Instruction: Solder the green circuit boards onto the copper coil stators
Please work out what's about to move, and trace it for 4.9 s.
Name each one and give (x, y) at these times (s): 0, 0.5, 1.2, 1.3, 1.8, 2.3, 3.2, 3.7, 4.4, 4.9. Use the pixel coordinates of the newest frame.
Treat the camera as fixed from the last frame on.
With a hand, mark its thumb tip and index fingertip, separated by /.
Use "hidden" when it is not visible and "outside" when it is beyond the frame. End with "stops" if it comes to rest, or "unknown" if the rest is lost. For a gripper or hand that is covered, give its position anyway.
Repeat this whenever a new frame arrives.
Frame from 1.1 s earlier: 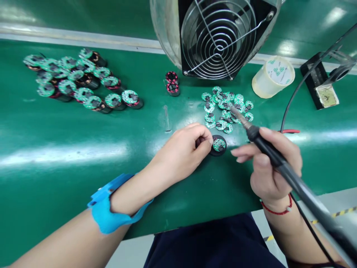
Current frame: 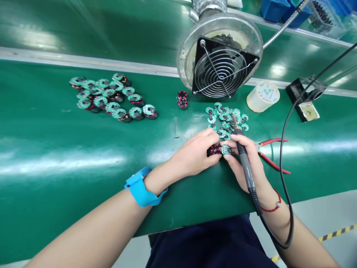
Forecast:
soldering iron: (244, 158) (251, 158) (237, 163) (235, 161) (246, 162) (248, 168) (232, 164) (234, 166) (239, 164) (233, 169)
copper coil stator: (214, 150) (215, 146) (220, 155) (225, 154) (171, 115) (168, 114) (162, 113) stops
round green circuit board: (226, 150) (230, 150) (224, 154) (227, 153) (169, 111) (166, 110) (160, 110) stops
copper coil stator: (183, 103) (183, 103) (183, 103) (183, 103) (183, 103) (187, 112) (226, 161) (226, 158) (231, 156) (224, 160)
left hand: (217, 153)/(215, 153) (220, 152)/(224, 144) (227, 150)/(234, 151) (226, 149)/(230, 148) (169, 113)/(172, 110) (186, 117)/(188, 116) (218, 153)/(212, 164) (215, 144)/(210, 153) (224, 156)/(216, 164) (216, 144)/(209, 155)
right hand: (225, 156)/(230, 137) (229, 158)/(239, 139) (222, 159)/(223, 145) (222, 158)/(222, 143) (231, 160)/(234, 142) (232, 165)/(231, 148) (222, 164)/(219, 149) (222, 163)/(221, 147) (225, 160)/(226, 145) (220, 165)/(215, 150)

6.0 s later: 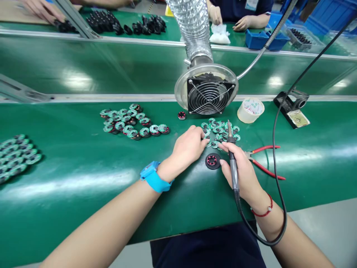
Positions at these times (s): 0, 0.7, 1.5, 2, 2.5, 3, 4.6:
soldering iron: (233, 159) (232, 170) (235, 163) (224, 165) (225, 162) (221, 165) (243, 168)
round green circuit board: (208, 143) (214, 164) (216, 160) (211, 161) stops
left hand: (206, 139)/(204, 140) (217, 157)/(206, 167) (210, 165)/(211, 162) (203, 163)/(206, 163) (208, 161)/(209, 165) (208, 158)/(209, 163) (206, 159)/(205, 164)
right hand: (222, 161)/(220, 145) (216, 170)/(218, 154) (218, 166)/(221, 145) (214, 166)/(210, 148) (213, 164)/(211, 146) (214, 163)/(205, 152) (234, 170)/(233, 151)

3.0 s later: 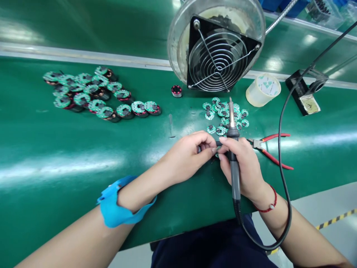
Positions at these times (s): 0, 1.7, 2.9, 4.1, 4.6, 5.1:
soldering iron: (234, 156) (272, 165) (238, 165) (279, 168) (274, 173) (275, 165)
right hand: (222, 153)/(214, 140) (255, 165)/(258, 141) (226, 162)/(217, 146) (256, 171)/(250, 150) (252, 173)/(245, 160) (254, 167)/(253, 144)

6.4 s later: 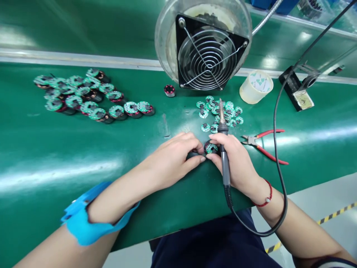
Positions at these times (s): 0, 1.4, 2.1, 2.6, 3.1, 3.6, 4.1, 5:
soldering iron: (224, 153) hidden (262, 162) (293, 131) (280, 148) (262, 162) (261, 163) (227, 154)
left hand: (205, 155)/(201, 158) (202, 148)/(201, 155) (200, 147)/(199, 154) (200, 149)/(200, 155) (203, 147)/(202, 154) stops

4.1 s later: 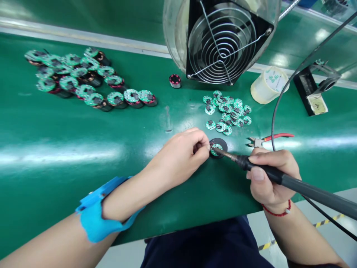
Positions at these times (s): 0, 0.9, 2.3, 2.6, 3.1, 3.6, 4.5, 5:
soldering iron: (273, 173) (232, 157) (254, 166) (249, 177) (245, 162) (261, 157) (266, 158) (237, 160)
copper coil stator: (216, 151) (217, 151) (216, 149) (222, 163) (201, 132) (156, 106) (149, 96) (145, 90)
round green circuit board: (216, 150) (217, 149) (231, 158) (224, 163) (202, 131) (157, 105) (147, 93) (141, 85)
copper coil stator: (175, 80) (175, 80) (175, 80) (175, 80) (175, 80) (175, 80) (181, 83) (227, 153)
left hand: (205, 145)/(204, 154) (207, 147)/(205, 155) (225, 153)/(229, 145) (232, 155)/(236, 150) (198, 134)/(204, 128) (147, 100)/(155, 93) (186, 90)/(180, 88) (228, 149)/(216, 152)
right hand: (250, 169)/(250, 161) (217, 156)/(215, 135) (230, 165)/(236, 155) (228, 166)/(227, 164) (225, 158)/(230, 139) (238, 153)/(247, 132) (248, 152)/(251, 134) (223, 158)/(223, 142)

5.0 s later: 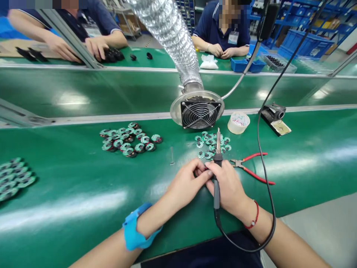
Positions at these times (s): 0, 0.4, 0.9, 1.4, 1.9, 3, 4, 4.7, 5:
soldering iron: (217, 176) (222, 175) (227, 171) (221, 177) (225, 171) (223, 178) (221, 177) (229, 167) (216, 174)
copper coil stator: (208, 171) (205, 172) (212, 165) (206, 171) (210, 166) (213, 173) (202, 167) (207, 172) (203, 175)
round green circuit board: (201, 155) (201, 155) (201, 155) (201, 155) (201, 155) (212, 173) (204, 176) (214, 167) (203, 175)
left hand: (210, 169)/(204, 173) (204, 170)/(201, 179) (198, 163)/(195, 173) (196, 161)/(192, 169) (193, 159)/(187, 167) (215, 166)/(211, 162) (205, 173)/(202, 166) (206, 176)/(207, 174) (202, 178)/(204, 175)
right hand: (208, 176)/(204, 164) (209, 179)/(208, 162) (213, 173)/(212, 160) (209, 178)/(203, 168) (212, 174)/(210, 160) (215, 175)/(208, 163) (210, 181)/(202, 166) (216, 172)/(216, 152) (207, 180)/(202, 161)

